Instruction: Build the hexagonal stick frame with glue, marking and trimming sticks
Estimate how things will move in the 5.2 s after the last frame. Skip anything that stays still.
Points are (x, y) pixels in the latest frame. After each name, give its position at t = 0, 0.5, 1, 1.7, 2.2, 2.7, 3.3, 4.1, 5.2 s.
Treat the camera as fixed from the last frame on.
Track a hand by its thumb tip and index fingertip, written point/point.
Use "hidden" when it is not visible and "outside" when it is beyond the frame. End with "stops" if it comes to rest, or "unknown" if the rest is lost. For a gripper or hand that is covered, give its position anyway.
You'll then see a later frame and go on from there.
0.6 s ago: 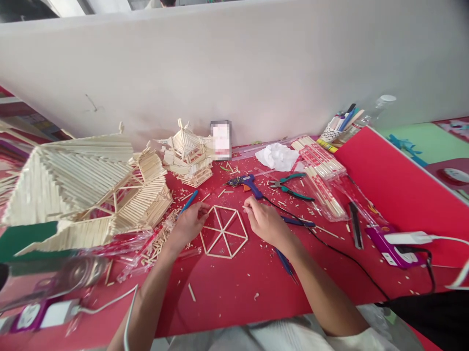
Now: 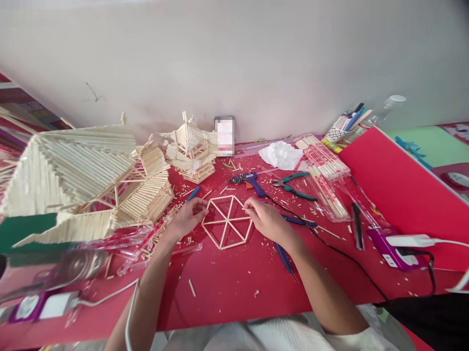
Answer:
left hand: (209, 211)/(208, 208) (215, 231)/(217, 209) (215, 233)/(219, 209) (204, 211)/(212, 203) (192, 200)/(193, 198) (211, 207)/(214, 204) (212, 201)/(213, 205) (205, 196)/(205, 201) (207, 205)/(211, 208)
right hand: (247, 209)/(246, 212) (248, 213)/(247, 217) (243, 217)/(243, 221) (234, 221)/(233, 226) (237, 223)/(237, 229) (236, 224)/(236, 230) (237, 224)/(237, 230) (226, 215)/(220, 215) (228, 218)/(219, 216)

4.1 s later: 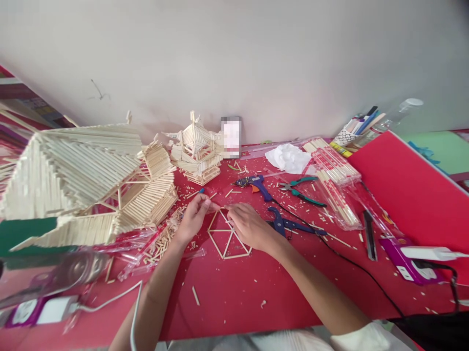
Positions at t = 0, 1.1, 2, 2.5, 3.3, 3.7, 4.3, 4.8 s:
short wooden stick: (218, 207) (221, 208) hidden hidden hidden hidden (239, 215) (250, 207)
left hand: (211, 199)/(210, 204) (212, 207)/(215, 211) (199, 196)/(199, 206) (185, 205)/(195, 198) (221, 206)/(222, 208) (195, 195)/(196, 200) (188, 203)/(195, 199) (195, 204)/(191, 210)
right hand: (232, 220)/(225, 219) (233, 222)/(224, 220) (235, 222)/(227, 222) (235, 220)/(230, 220) (235, 225)/(226, 221) (235, 224)/(227, 222) (239, 216)/(236, 219) (252, 207)/(251, 210)

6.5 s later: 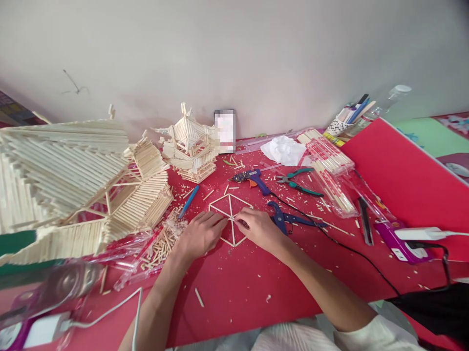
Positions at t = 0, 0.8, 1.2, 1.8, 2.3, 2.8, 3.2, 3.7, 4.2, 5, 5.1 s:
blue marker pen: (189, 201) (189, 201) (195, 196) (214, 196) (228, 204) (248, 212) (271, 199) (258, 210) (254, 215) (254, 209) (253, 209)
left hand: (220, 228)/(226, 226) (224, 217)/(227, 219) (186, 206)/(187, 200) (206, 208)/(206, 207) (215, 214)/(216, 210) (231, 222)/(234, 218) (221, 224)/(227, 218) stops
right hand: (236, 221)/(234, 224) (236, 221)/(234, 224) (237, 221)/(235, 225) (237, 221)/(236, 225) (236, 221)/(234, 224) (236, 219)/(230, 215) (261, 194)/(263, 201) (238, 216)/(235, 216) (237, 222)/(233, 220) (238, 219)/(240, 221) (238, 219)/(240, 221)

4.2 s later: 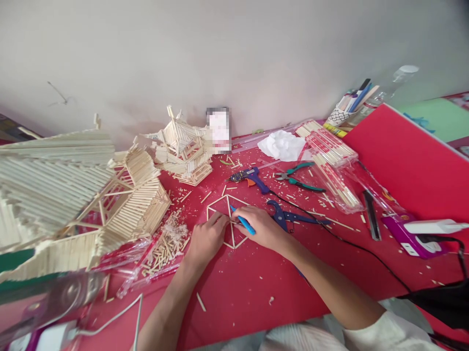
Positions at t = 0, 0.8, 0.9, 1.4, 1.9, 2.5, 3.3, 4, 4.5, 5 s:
left hand: (221, 224)/(228, 222) (222, 223)/(227, 222) (222, 223)/(227, 222) (222, 224)/(227, 222) (222, 224)/(227, 222) (221, 224)/(227, 221) (218, 227)/(228, 219) (217, 229)/(230, 218) (218, 224)/(225, 218) (211, 223)/(219, 211)

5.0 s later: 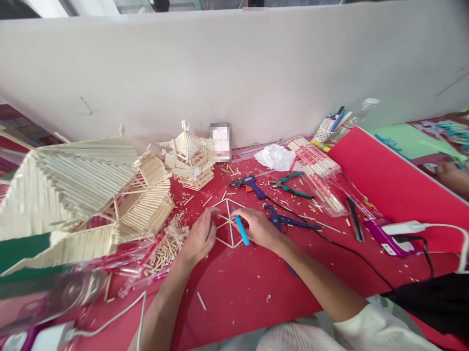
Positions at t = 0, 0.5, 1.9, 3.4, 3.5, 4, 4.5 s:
blue marker pen: (240, 228) (253, 247) (252, 240) (245, 228) (243, 228) (197, 206) (192, 218)
short wooden stick: (225, 217) hidden hidden hidden hidden (234, 208) (230, 220)
left hand: (214, 223)/(221, 212) (216, 221)/(216, 210) (227, 232)/(235, 227) (232, 229)/(238, 221) (233, 229)/(237, 224) (190, 211)/(190, 210) (223, 222)/(227, 217)
right hand: (239, 224)/(230, 219) (238, 254)/(233, 238) (243, 253)/(235, 236) (239, 240)/(235, 226) (237, 241)/(233, 226) (239, 220)/(236, 206) (236, 221)/(235, 211)

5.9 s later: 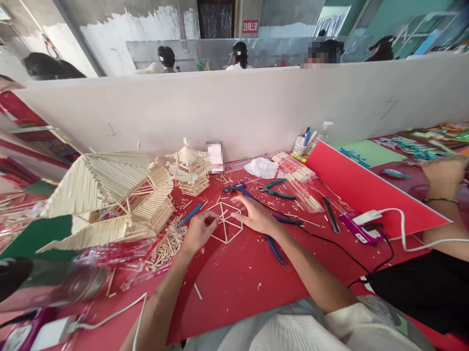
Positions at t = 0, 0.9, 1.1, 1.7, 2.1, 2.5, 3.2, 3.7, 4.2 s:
dark blue cutting pliers: (276, 227) (239, 214) (229, 219) (227, 220) (225, 223) (224, 224) (224, 223) (224, 224) (220, 226)
short wooden stick: (222, 216) (214, 204) (214, 205) (215, 206) hidden hidden hidden hidden hidden
left hand: (219, 218)/(220, 222) (210, 210)/(211, 211) (209, 211)/(211, 212) (208, 215)/(210, 217) (213, 224)/(216, 206) (214, 226)/(219, 214) (215, 223)/(219, 211) (215, 226)/(220, 215) (210, 227)/(219, 221)
right hand: (233, 214)/(230, 203) (242, 217)/(236, 213) (230, 221)/(222, 216) (228, 221)/(220, 218) (229, 226)/(221, 225) (233, 226)/(224, 227) (232, 225)/(227, 230) (231, 227)/(228, 232) (225, 226)/(234, 233)

